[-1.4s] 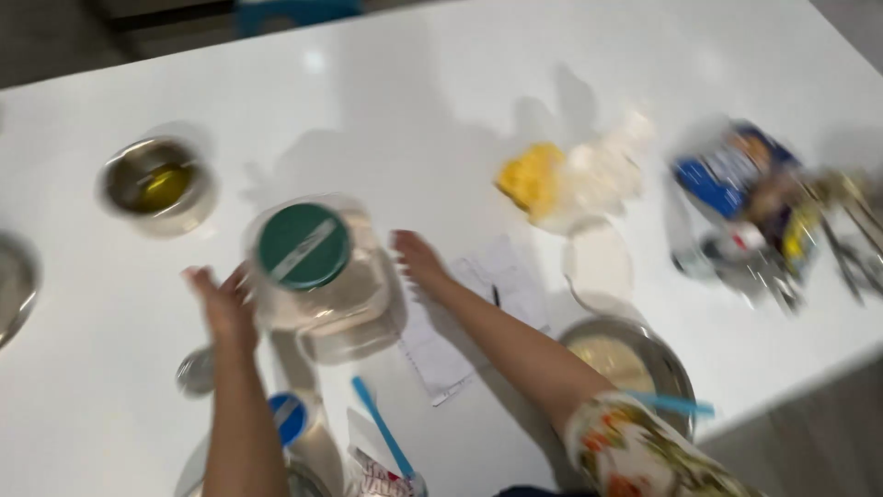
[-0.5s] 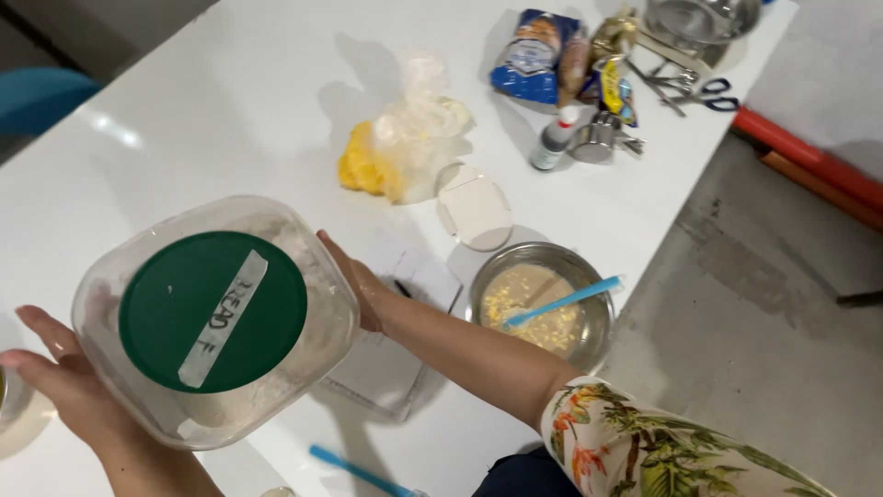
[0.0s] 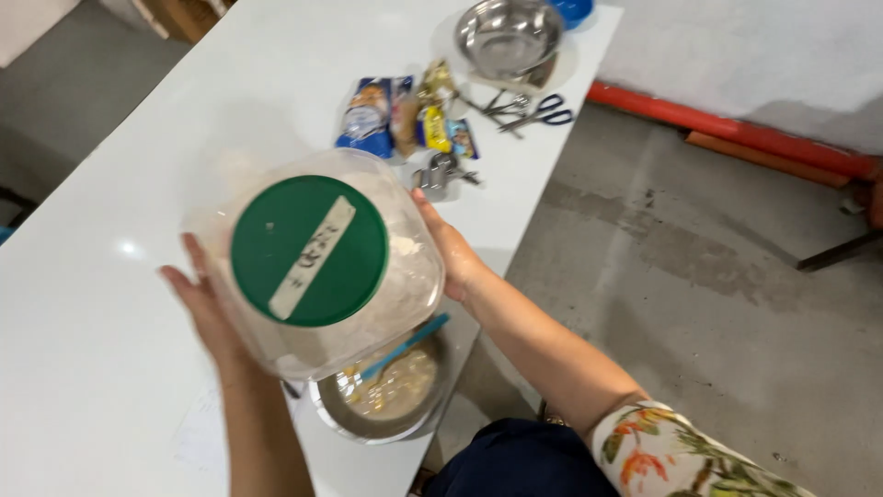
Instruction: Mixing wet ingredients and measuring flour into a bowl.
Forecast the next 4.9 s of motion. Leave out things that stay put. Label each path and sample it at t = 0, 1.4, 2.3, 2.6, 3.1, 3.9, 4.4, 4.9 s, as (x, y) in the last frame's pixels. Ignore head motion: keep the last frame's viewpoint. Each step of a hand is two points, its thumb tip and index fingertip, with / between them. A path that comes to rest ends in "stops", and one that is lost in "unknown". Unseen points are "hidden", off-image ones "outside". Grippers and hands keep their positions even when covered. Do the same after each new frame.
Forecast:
clear plastic flour jar: (323, 268) (501, 169) (521, 90) (522, 96) (520, 102) (527, 82) (539, 89) (510, 124)
green jar lid: (309, 250) (490, 175) (504, 103) (504, 110) (501, 117) (505, 99) (524, 80) (512, 101)
left hand: (165, 272)/(196, 233) (442, 184)/(419, 194) (507, 73)/(466, 79) (507, 78)/(466, 88) (511, 80)/(463, 91) (548, 84)/(482, 61) (542, 48)/(499, 69) (439, 146)/(419, 154)
right hand: (425, 184)/(392, 189) (589, 50)/(589, 53) (563, 26)/(561, 31) (558, 20)/(559, 23) (546, 27)/(547, 29) (567, 32)/(558, 39) (534, 60)/(507, 49) (523, 101)/(496, 80)

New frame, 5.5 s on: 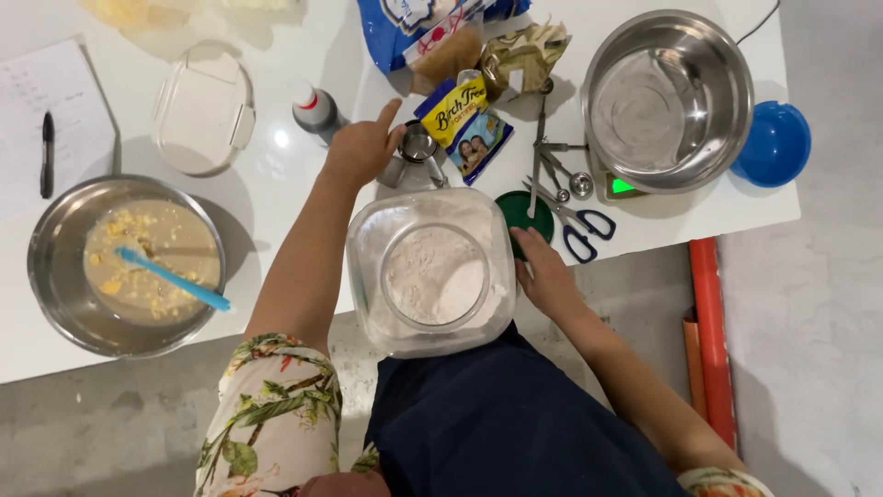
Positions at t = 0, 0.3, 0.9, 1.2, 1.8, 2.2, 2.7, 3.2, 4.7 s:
clear plastic flour jar: (430, 272) (430, 272) (430, 272) (420, 263) (462, 308) (624, 321) (835, 358) outside outside
steel measuring cup set: (411, 152) (407, 148) (397, 138) stops
left hand: (402, 129)/(395, 95) (401, 107)/(383, 81) (380, 128)/(361, 90) (318, 196)/(322, 170) (331, 201)/(354, 165) (470, 237)/(495, 215) (689, 239)/(684, 226) (711, 178)/(710, 169) (717, 125)/(743, 111)
right hand: (516, 262)/(514, 231) (544, 255)/(548, 225) (531, 239)/(530, 213) (500, 249)/(486, 250) (511, 285)/(492, 264) (702, 314)/(661, 297) (881, 371)/(835, 345) outside outside

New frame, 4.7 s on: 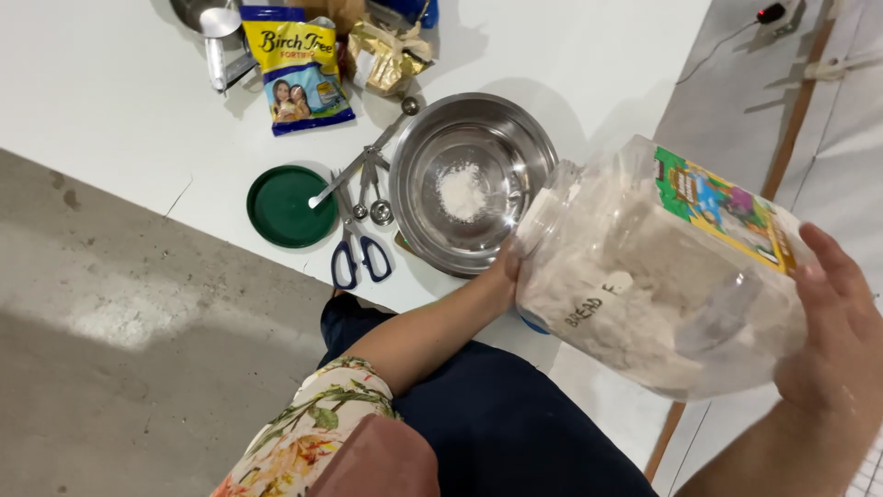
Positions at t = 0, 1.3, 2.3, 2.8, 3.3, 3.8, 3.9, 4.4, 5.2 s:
clear plastic flour jar: (660, 269) (671, 220) (685, 245) (668, 232) (688, 242) (670, 269) (664, 242) (665, 253) (666, 230)
left hand: (541, 213)/(568, 221) (547, 208)/(572, 211) (534, 221)/(560, 230) (532, 220)/(559, 231) (530, 230)/(557, 245) (577, 240)/(606, 262) (578, 234)/(608, 257) (563, 226)/(596, 243) unknown
right hand: (811, 272)/(809, 238) (842, 218)/(823, 185) (854, 184)/(855, 144) (845, 206)/(836, 173) (865, 215)/(861, 174) (834, 221)/(836, 191) (802, 232)/(805, 204) (804, 203)/(799, 178) (768, 219)/(755, 195)

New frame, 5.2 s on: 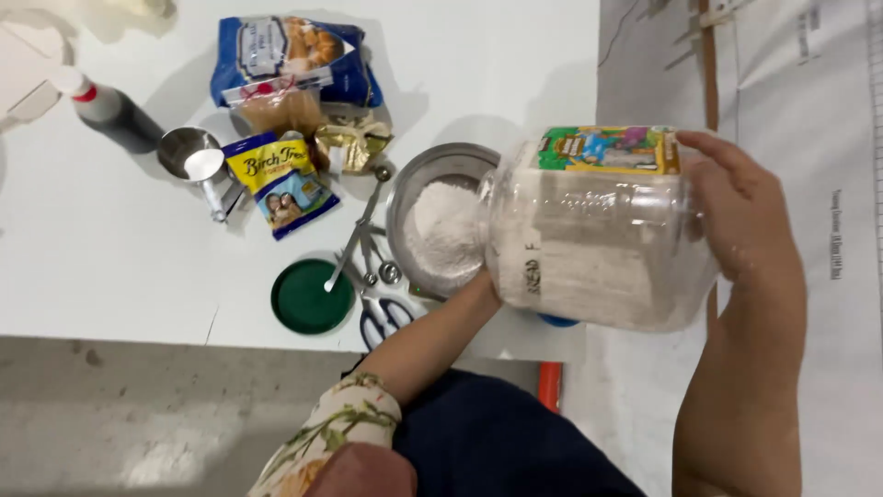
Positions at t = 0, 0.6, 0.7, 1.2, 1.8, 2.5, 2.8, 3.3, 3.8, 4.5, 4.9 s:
clear plastic flour jar: (602, 228) (624, 228) (618, 269) (617, 220) (618, 253) (594, 196) (643, 228) (639, 237) (621, 234) (562, 241) (576, 256)
right hand: (684, 192)/(668, 170) (726, 191)/(711, 167) (733, 199)/(721, 171) (711, 164)/(700, 138) (730, 168)/(724, 140) (696, 168)/(685, 137) (771, 207)/(750, 181) (766, 229)/(734, 211) (757, 212)/(723, 193) (652, 162)/(632, 144) (680, 194)/(661, 168)

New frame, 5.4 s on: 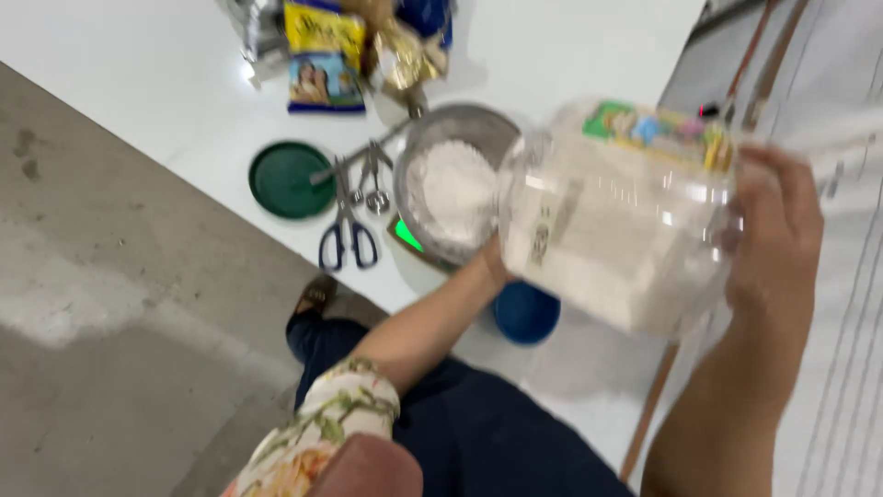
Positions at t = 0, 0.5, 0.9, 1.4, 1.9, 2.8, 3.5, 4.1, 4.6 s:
clear plastic flour jar: (618, 217) (632, 211) (624, 223) (619, 230) (625, 223) (593, 228) (602, 205) (605, 229) (592, 205)
left hand: (549, 184)/(597, 183) (561, 187)/(607, 195) (557, 208)/(596, 206) (550, 196)/(597, 197) (542, 198)/(587, 197) (531, 216)/(573, 211) (534, 207)/(573, 211) (539, 215)/(577, 213) (531, 197)/(570, 192)
right hand: (755, 186)/(749, 165) (767, 189)/(758, 167) (751, 161)/(741, 147) (755, 191)/(747, 170) (749, 174)/(742, 148) (702, 179)/(699, 158) (705, 179)/(702, 157) (714, 173)/(705, 155) (704, 185)/(699, 164)

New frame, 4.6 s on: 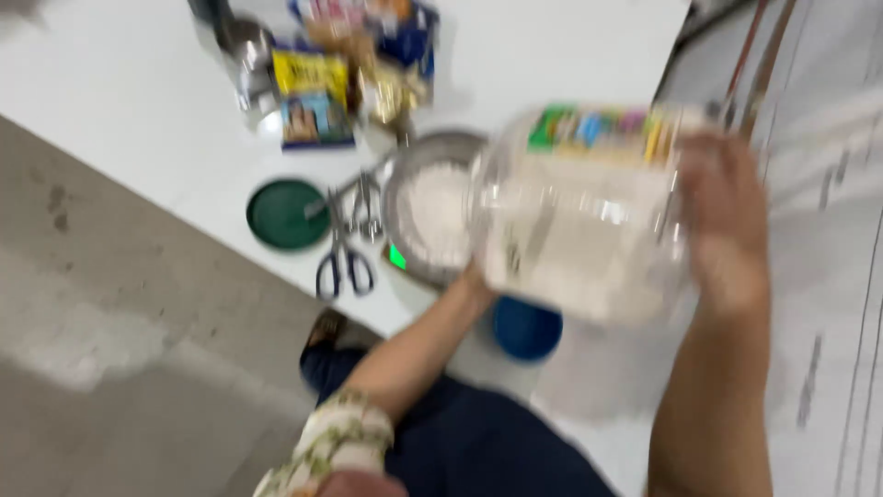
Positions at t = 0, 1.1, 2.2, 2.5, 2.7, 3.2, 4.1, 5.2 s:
clear plastic flour jar: (584, 211) (595, 205) (556, 192) (570, 166) (587, 178) (635, 220) (611, 239) (577, 202)
left hand: (522, 207)/(561, 198) (511, 179)/(550, 170) (483, 170)/(536, 156) (502, 166)/(545, 161) (514, 164)/(550, 163) (500, 184)/(532, 186) (484, 202)/(520, 198) (499, 220)/(535, 224)
right hand: (695, 185)/(687, 163) (703, 127)/(704, 98) (657, 158)/(653, 123) (665, 153)/(665, 124) (691, 159)/(690, 133) (776, 236)/(756, 214) (751, 248)/(731, 229) (640, 199)/(660, 173)

